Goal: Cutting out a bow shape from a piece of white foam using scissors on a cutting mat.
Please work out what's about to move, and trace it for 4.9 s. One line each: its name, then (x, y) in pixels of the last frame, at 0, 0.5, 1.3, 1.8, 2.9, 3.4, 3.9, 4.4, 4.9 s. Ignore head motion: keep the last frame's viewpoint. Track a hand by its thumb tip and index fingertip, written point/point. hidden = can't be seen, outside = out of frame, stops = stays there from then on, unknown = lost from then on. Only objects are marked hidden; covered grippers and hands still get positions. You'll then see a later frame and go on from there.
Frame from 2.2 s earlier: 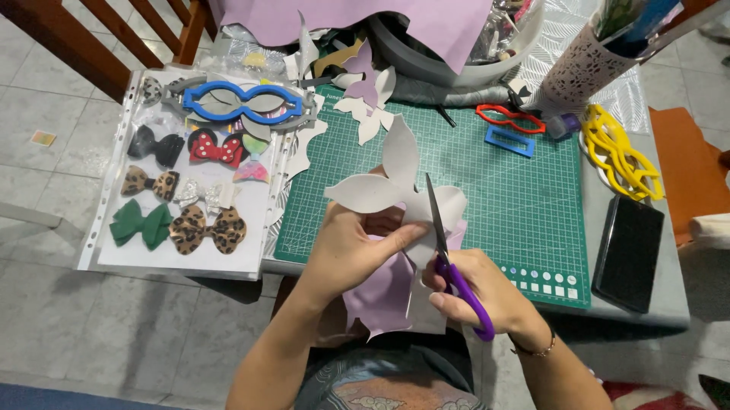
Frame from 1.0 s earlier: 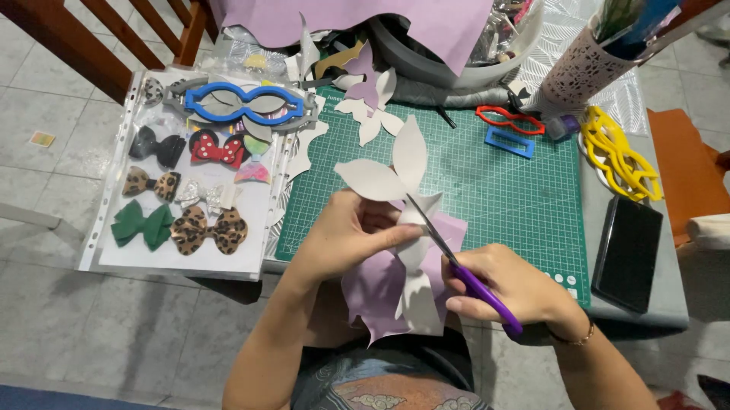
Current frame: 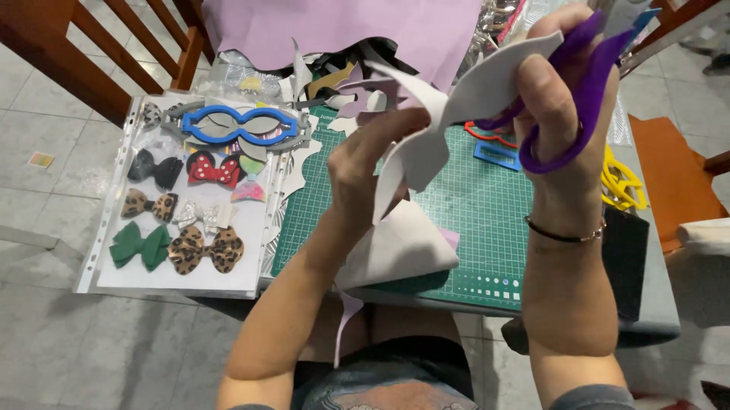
purple-handled scissors: (599, 51) (463, 260) (449, 288) (420, 280) (415, 299) (416, 300) (415, 302) (420, 298) (419, 298)
white foam bow cutout: (439, 120) (404, 219) (389, 225) (399, 245) (399, 271) (400, 272) stops
lilac and white foam sheet: (394, 251) (393, 279) (388, 272) (400, 264) (416, 246) stops
left hand: (425, 138)/(423, 116) (414, 217)/(425, 207) (402, 236)/(410, 205) (410, 245)/(402, 219) (412, 262)/(410, 258) (411, 265)/(408, 251) (409, 266)/(407, 248) (414, 254)/(411, 264) (411, 256)/(407, 267)
right hand: (529, 66)/(524, 49) (432, 242)/(432, 240) (434, 319)/(452, 319) (409, 306)/(411, 312) (396, 321)/(384, 341) (399, 322)/(386, 340) (396, 320)/(392, 347) (404, 320)/(392, 343) (404, 323)/(399, 339)

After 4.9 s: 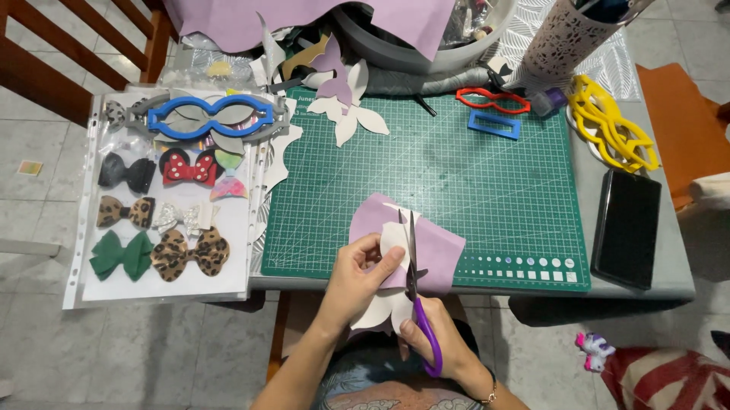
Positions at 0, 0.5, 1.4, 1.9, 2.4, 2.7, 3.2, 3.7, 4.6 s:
purple-handled scissors: (415, 293) (416, 293) (419, 294) (421, 294) (423, 292) (424, 292) (421, 288) (413, 239) (455, 229)
white foam bow cutout: (394, 273) (393, 279) (394, 280) (392, 285) (392, 289) (392, 291) (398, 283) (395, 230) (347, 109)
left hand: (402, 250)/(400, 261) (405, 257)/(400, 272) (403, 262)/(400, 278) (397, 257)/(402, 270) (400, 261)/(399, 278) (404, 266)/(405, 279) (407, 259)/(406, 276) (398, 210)/(401, 224) (367, 151)/(351, 127)
right hand: (399, 323)/(398, 336) (410, 327)/(400, 342) (411, 332)/(418, 329) (409, 334)/(422, 333) (418, 334)/(425, 327) (420, 338)/(424, 326) (404, 324)/(416, 323) (386, 260)/(404, 276) (462, 250)/(427, 259)

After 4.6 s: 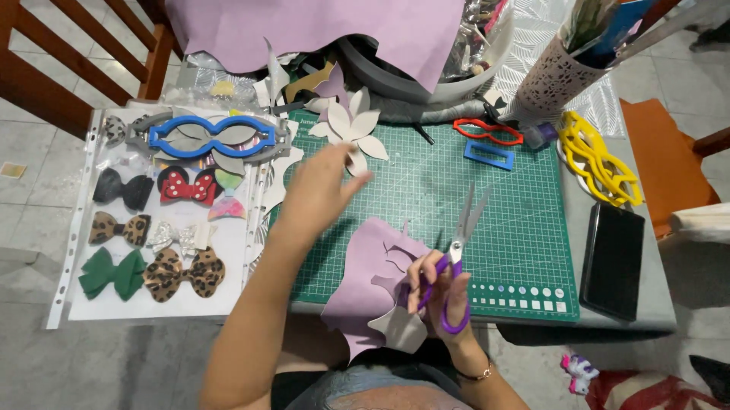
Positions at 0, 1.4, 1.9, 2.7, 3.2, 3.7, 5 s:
purple-handled scissors: (455, 256) (456, 254) (490, 226) (496, 226) stops
lilac and white foam sheet: (376, 285) (391, 306) (401, 294) (407, 290) (400, 288) stops
blue rectangular template: (488, 155) (488, 155) (488, 155) (494, 158) (494, 163) (478, 155) (416, 259)
left hand: (372, 176)/(356, 152) (390, 281)/(388, 302) (395, 260)/(381, 267) (397, 265)/(405, 261) (397, 280)/(408, 263) (396, 294)/(408, 271) (389, 295)/(404, 273)
right hand: (464, 281)/(429, 286) (414, 284)/(439, 281) (500, 260)/(501, 226) (502, 174)/(509, 152) (509, 185)/(514, 167) (497, 180)/(503, 158) (422, 279)/(436, 257)

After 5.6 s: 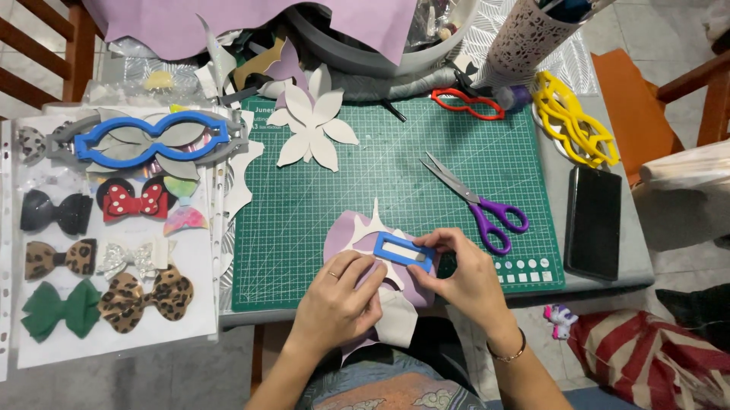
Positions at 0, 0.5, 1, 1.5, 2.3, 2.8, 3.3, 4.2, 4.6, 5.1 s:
lilac and white foam sheet: (382, 279) (382, 279) (382, 279) (382, 279) (382, 279) (382, 279) (382, 279) (382, 283) (382, 283) (388, 237)
blue rectangular template: (404, 252) (405, 252) (405, 253) (403, 253) (406, 254) (404, 246) (404, 247) (510, 163) stops
left hand: (373, 291)/(383, 267) (373, 290)/(383, 266) (373, 290)/(383, 266) (373, 290)/(384, 267) (373, 290)/(382, 268) (373, 289)/(383, 268) (373, 289)/(383, 269) (350, 302)/(350, 274) (364, 371)/(309, 309) (467, 351)/(437, 257)
right hand: (410, 269)/(429, 246) (411, 269)/(430, 246) (412, 269)/(431, 248) (411, 268)/(431, 248) (414, 269)/(436, 253) (404, 263)/(428, 250) (406, 263)/(432, 256) (397, 307)/(405, 299) (432, 253)/(447, 259) (480, 210)/(515, 179)

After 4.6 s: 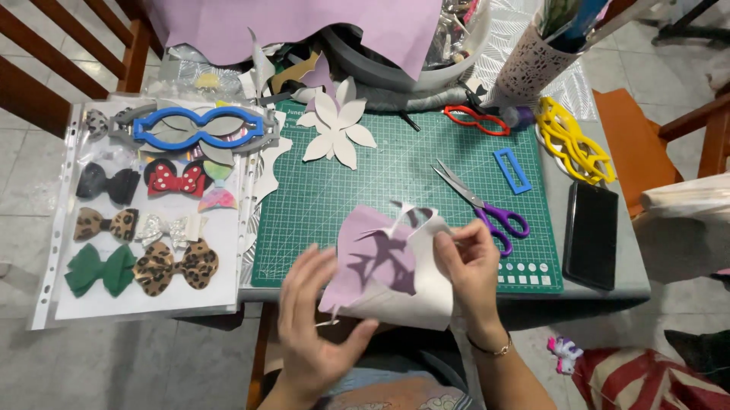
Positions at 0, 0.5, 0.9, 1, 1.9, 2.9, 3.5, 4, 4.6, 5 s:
purple-handled scissors: (480, 206) (480, 206) (480, 206) (480, 206) (503, 218) (439, 293) (440, 298) stops
lilac and white foam sheet: (391, 268) (400, 222) (354, 210) (349, 209) (352, 201) (355, 206) stops
left hand: (375, 322)/(331, 265) (468, 320)/(444, 243) (422, 258)/(411, 237) (423, 239)/(409, 204) (429, 238)/(408, 206) (427, 253)/(408, 221) (431, 256)/(412, 224) (431, 257)/(412, 226) (431, 259)/(411, 233) (433, 254)/(412, 232)
right hand: (439, 237)/(452, 244) (483, 187)/(513, 164) (418, 249)/(458, 217) (415, 253)/(448, 221) (511, 254)/(518, 215) (426, 327)/(426, 320) (429, 330)/(431, 327) (426, 328)/(434, 330) (424, 326)/(435, 332) (429, 328)/(434, 324)

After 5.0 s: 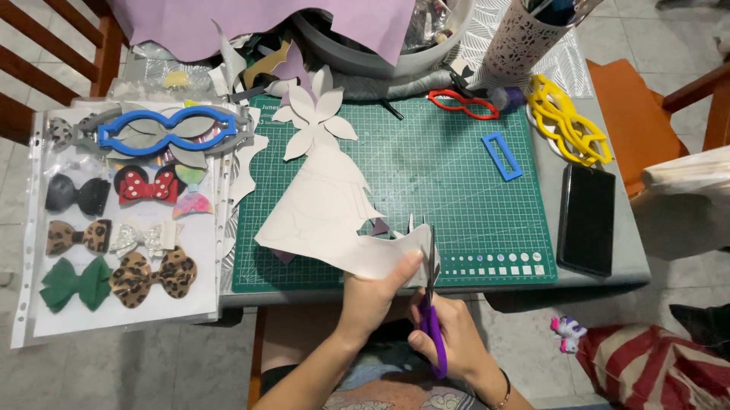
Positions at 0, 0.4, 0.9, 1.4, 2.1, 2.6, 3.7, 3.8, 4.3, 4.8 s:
purple-handled scissors: (430, 298) (428, 298) (429, 295) (432, 293) (434, 291) (435, 291) (529, 298) (560, 344) (473, 239) (476, 239)
lilac and white foam sheet: (333, 213) (331, 213) (331, 214) (332, 216) (332, 218) (333, 220) (315, 203) (320, 202) (346, 212) (330, 205)
jagged foam offcut: hidden hidden hidden hidden hidden hidden (509, 282) (536, 345) hidden hidden
left hand: (415, 256)/(395, 232) (411, 256)/(387, 225) (414, 260)/(391, 232) (418, 263)/(396, 237) (418, 269)/(391, 233) (422, 270)/(398, 238) (380, 254)/(378, 235) (384, 259)/(378, 232) (401, 286)/(417, 262) (374, 276)/(392, 231)
right hand: (410, 335)/(420, 327) (407, 330)/(421, 329) (408, 329)/(421, 327) (410, 326)/(428, 325) (412, 325)/(426, 320) (412, 322)/(426, 323) (525, 335)/(537, 319) (555, 378)/(564, 347) (437, 272)/(461, 267) (419, 254)/(454, 257)

